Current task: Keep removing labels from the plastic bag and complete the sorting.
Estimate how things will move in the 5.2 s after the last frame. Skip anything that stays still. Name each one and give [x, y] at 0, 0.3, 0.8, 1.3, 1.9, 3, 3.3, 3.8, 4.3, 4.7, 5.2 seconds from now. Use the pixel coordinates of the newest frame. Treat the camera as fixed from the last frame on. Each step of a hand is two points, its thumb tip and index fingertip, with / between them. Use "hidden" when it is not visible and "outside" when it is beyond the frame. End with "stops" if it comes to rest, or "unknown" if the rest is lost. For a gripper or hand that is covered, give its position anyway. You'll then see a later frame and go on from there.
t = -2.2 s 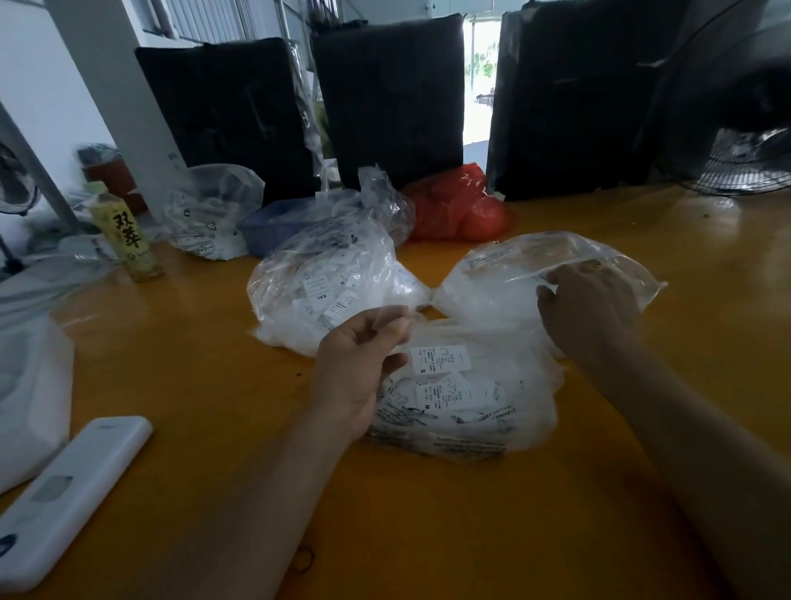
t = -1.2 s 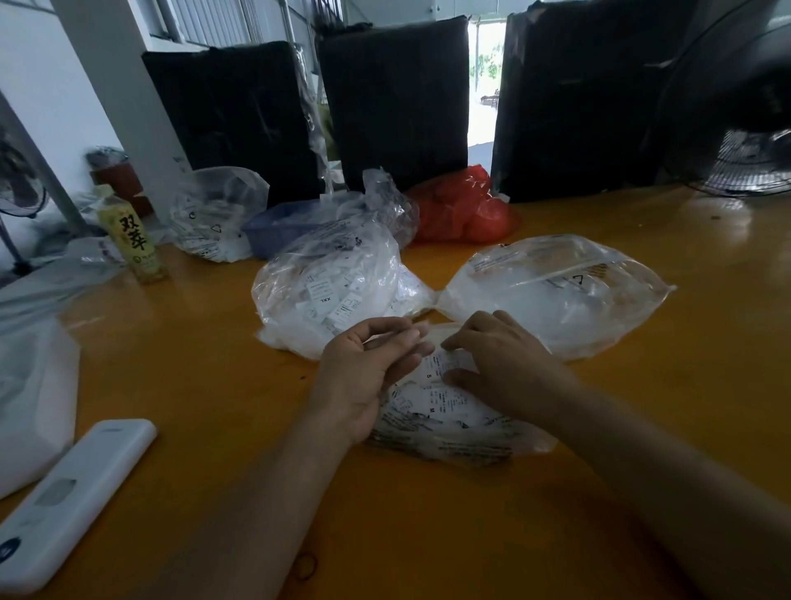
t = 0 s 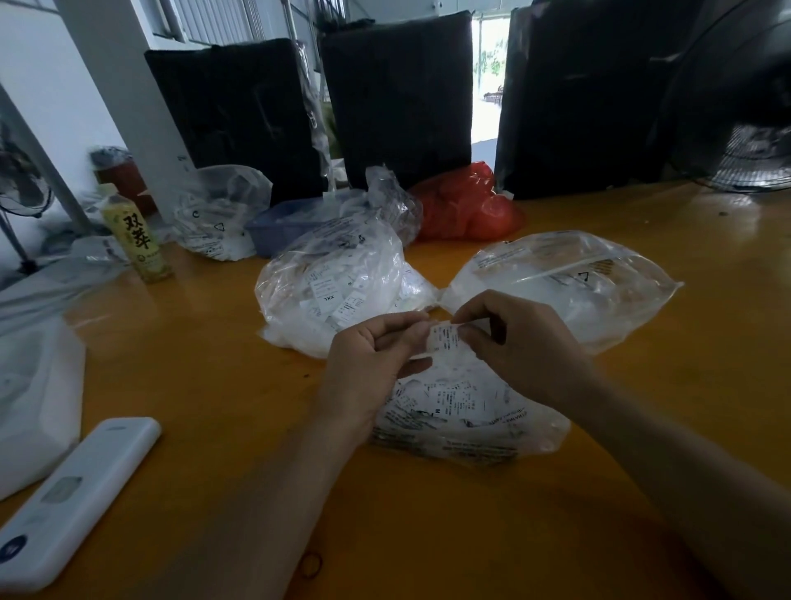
white printed label: [445, 338] [451, 332] [453, 333] [446, 339] [425, 338] hidden hidden hidden hidden hidden hidden
white printed label: [454, 400] [454, 400] [454, 400] [454, 400] [454, 400] [454, 400] [454, 400] [454, 400] [454, 400] [461, 376] [472, 330]
small clear plastic sleeve: hidden hidden hidden hidden hidden hidden [533, 278] [446, 320] [428, 322] [424, 321] [420, 320]
left hand: [427, 325]/[427, 316] [425, 316]/[424, 310] [425, 322]/[426, 310] [422, 326]/[429, 315] [423, 320]/[428, 312] [345, 304]/[361, 291] [352, 299]/[363, 275] [431, 319]/[439, 319] [422, 336]/[418, 323] [422, 327]/[417, 321] [414, 328]/[414, 316]
right hand: [461, 328]/[455, 321] [470, 318]/[464, 312] [471, 321]/[468, 318] [464, 328]/[460, 323] [444, 326]/[439, 319] [560, 298]/[554, 313] [538, 266]/[530, 288] [459, 310]/[454, 328] [448, 358]/[459, 351] [460, 361]/[465, 363] [479, 312]/[472, 307]

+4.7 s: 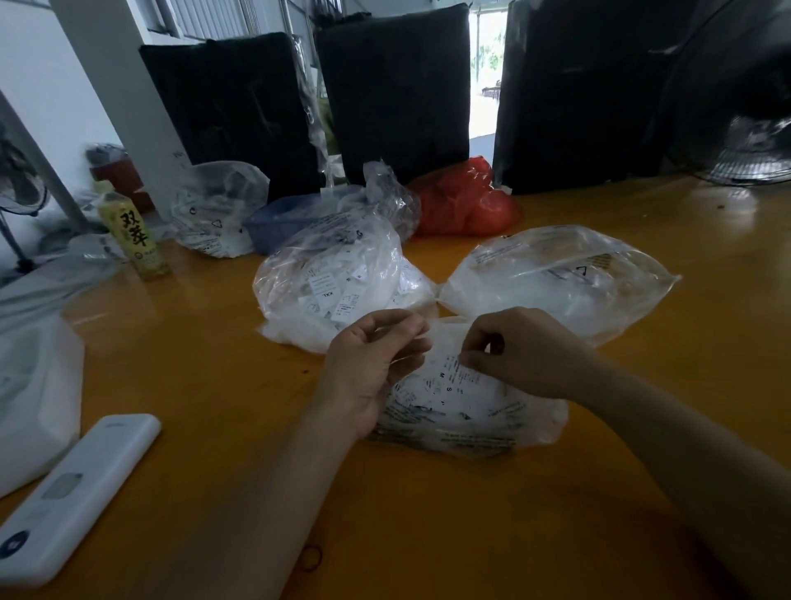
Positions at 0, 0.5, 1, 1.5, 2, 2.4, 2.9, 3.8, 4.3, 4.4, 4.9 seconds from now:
white printed label: [460, 370] [470, 324] [457, 308] [446, 334] [448, 336] [450, 338] [438, 326] [412, 311] [322, 301] hidden hidden
small clear plastic sleeve: [423, 315] [418, 314] [422, 313] [431, 327] [425, 326] [425, 328] [436, 326] [412, 311] [322, 301] hidden hidden
left hand: [420, 321]/[416, 315] [412, 323]/[412, 311] [412, 314]/[420, 315] [432, 323]/[433, 317] [424, 315]/[424, 314] [425, 316]/[418, 315] [423, 317]/[421, 310] [420, 312]/[417, 299] [327, 297]/[328, 281] [341, 295]/[348, 286] [347, 284]/[360, 265]
right hand: [458, 356]/[464, 357] [477, 306]/[470, 302] [469, 304]/[461, 288] [456, 321]/[442, 311] [456, 323]/[445, 315] [459, 326]/[448, 318] [459, 309]/[467, 311] [458, 309]/[462, 307] [541, 275]/[538, 277] [541, 279]/[538, 281] [554, 303]/[547, 315]

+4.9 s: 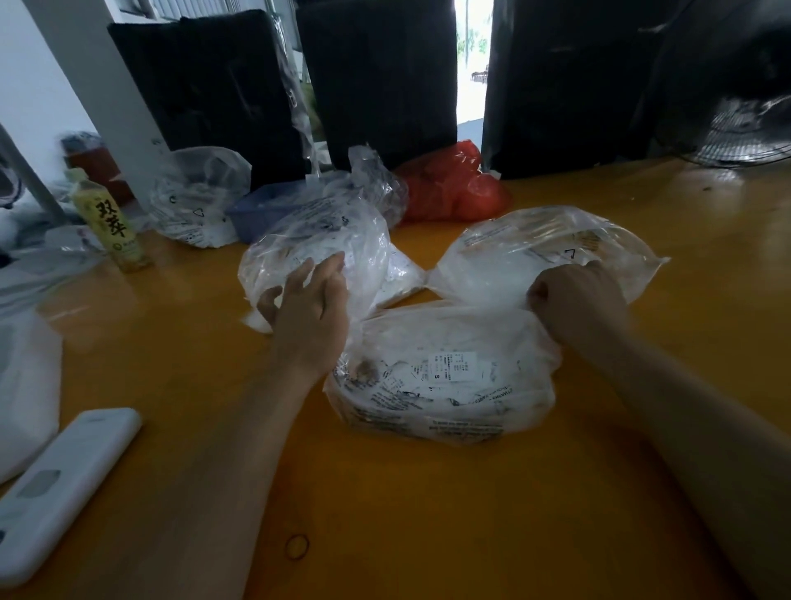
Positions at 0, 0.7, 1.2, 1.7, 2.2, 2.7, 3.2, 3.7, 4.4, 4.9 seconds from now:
white printed label: [452, 365] [452, 365] [452, 365] [466, 330] [466, 293] [448, 300] [447, 301] [441, 315] [424, 324] [417, 308]
small clear plastic sleeve: hidden [436, 309] [414, 306] [414, 306] [418, 307] [424, 311] [423, 313] [422, 318] [424, 322] [417, 309]
left hand: [330, 271]/[345, 251] [432, 310]/[429, 295] [399, 310]/[393, 301] [407, 317]/[408, 306] [410, 314]/[413, 306] [422, 317]/[424, 307] [423, 317]/[424, 308] [414, 311]/[416, 304] [419, 310]/[421, 304] [421, 310]/[414, 278]
right hand: [542, 287]/[535, 299] [442, 305]/[442, 313] [438, 391]/[437, 356] [446, 345]/[459, 321] [468, 288]/[458, 275] [454, 296]/[441, 283] [456, 294]/[444, 282] [451, 308]/[436, 294] [429, 310]/[430, 308] [443, 301]/[434, 296]

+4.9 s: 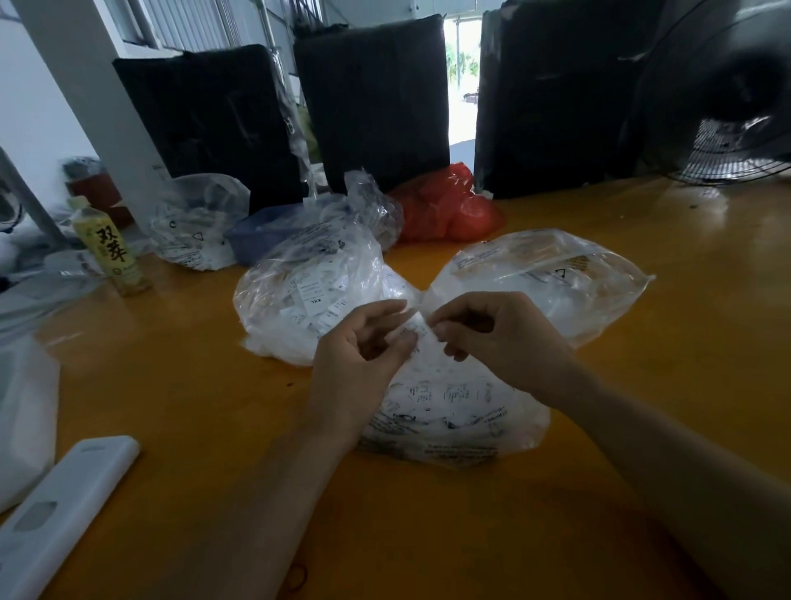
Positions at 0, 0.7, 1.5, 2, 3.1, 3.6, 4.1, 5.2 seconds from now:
white printed label: [455, 393] [455, 393] [455, 393] [455, 393] [435, 377] [445, 321] [441, 303] [421, 333]
small clear plastic sleeve: hidden hidden [436, 304] [433, 332] [412, 323] [412, 319] [413, 317] [420, 330]
left hand: [416, 332]/[408, 302] [319, 305]/[331, 328] [423, 312]/[421, 296] [424, 339]/[431, 329] [395, 323]/[404, 321] [398, 331]/[403, 320] [409, 336]/[413, 322] [413, 331]/[405, 307]
right hand: [437, 324]/[428, 319] [538, 312]/[527, 315] [461, 307]/[461, 324] [441, 303]/[438, 319] [442, 371]/[443, 365] [463, 316]/[462, 296] [458, 300]/[463, 293] [444, 319]/[437, 312]

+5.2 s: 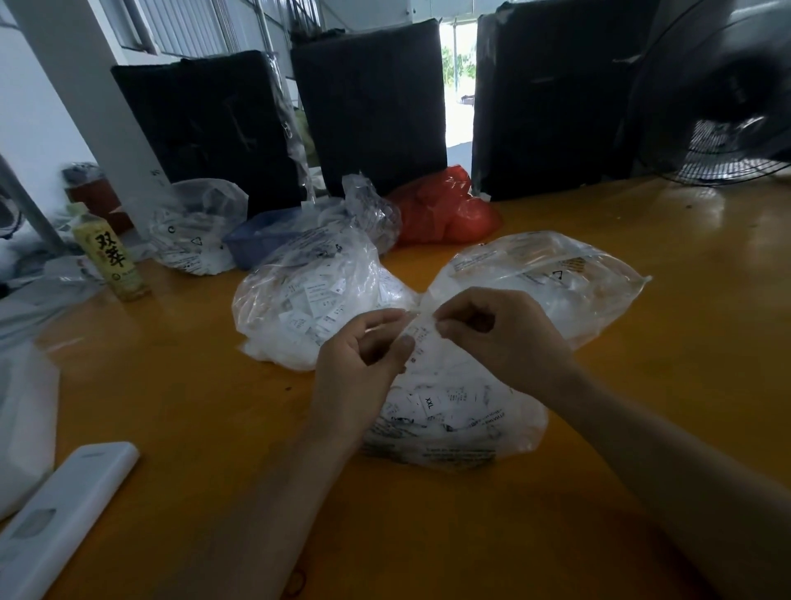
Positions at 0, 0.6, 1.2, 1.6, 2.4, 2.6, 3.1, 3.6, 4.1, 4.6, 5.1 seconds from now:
white printed label: [445, 400] [445, 400] [445, 400] [445, 400] [445, 400] [445, 400] [445, 400] [445, 400] [445, 400] [443, 395] [435, 386]
small clear plastic sleeve: hidden hidden hidden hidden [422, 328] [423, 331] [425, 334] [426, 334] [404, 323] stops
left hand: [410, 335]/[402, 311] [330, 305]/[336, 327] [328, 299]/[346, 295] [368, 311]/[402, 315] [415, 325]/[405, 311] [413, 326]/[416, 325] [418, 334]/[411, 330] [422, 339]/[414, 327] [396, 332]/[396, 324] [393, 335]/[395, 324] [394, 327]/[395, 321]
right hand: [441, 322]/[434, 315] [514, 315]/[510, 298] [509, 316]/[509, 296] [526, 286]/[520, 292] [443, 334]/[432, 320] [444, 336]/[428, 317] [434, 333]/[435, 322] [438, 330]/[442, 327] [432, 404]/[422, 375] [435, 399]/[429, 382] [444, 380]/[439, 372]

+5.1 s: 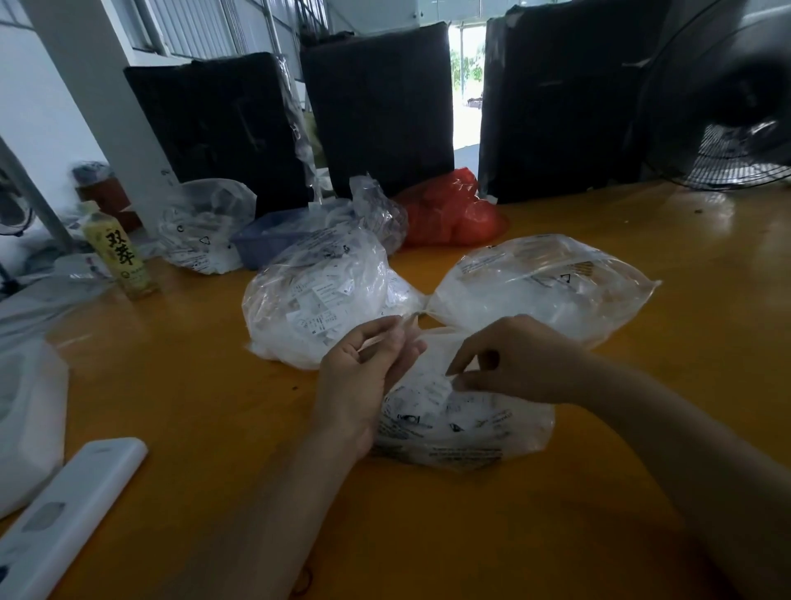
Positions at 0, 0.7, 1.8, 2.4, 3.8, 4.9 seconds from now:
white printed label: [442, 387] [480, 321] [456, 347] [430, 342] [391, 301] hidden
small clear plastic sleeve: [409, 323] [411, 326] [437, 345] [429, 342] [391, 301] hidden
left hand: [402, 328]/[403, 321] [406, 336]/[409, 325] [434, 350]/[439, 337] [415, 336]/[416, 326] [370, 316]/[370, 285] [385, 315]/[382, 293]
right hand: [451, 381]/[446, 373] [470, 314]/[474, 287] [452, 344]/[430, 321] [445, 331]/[448, 317] [490, 288]/[482, 284] [481, 294]/[482, 303]

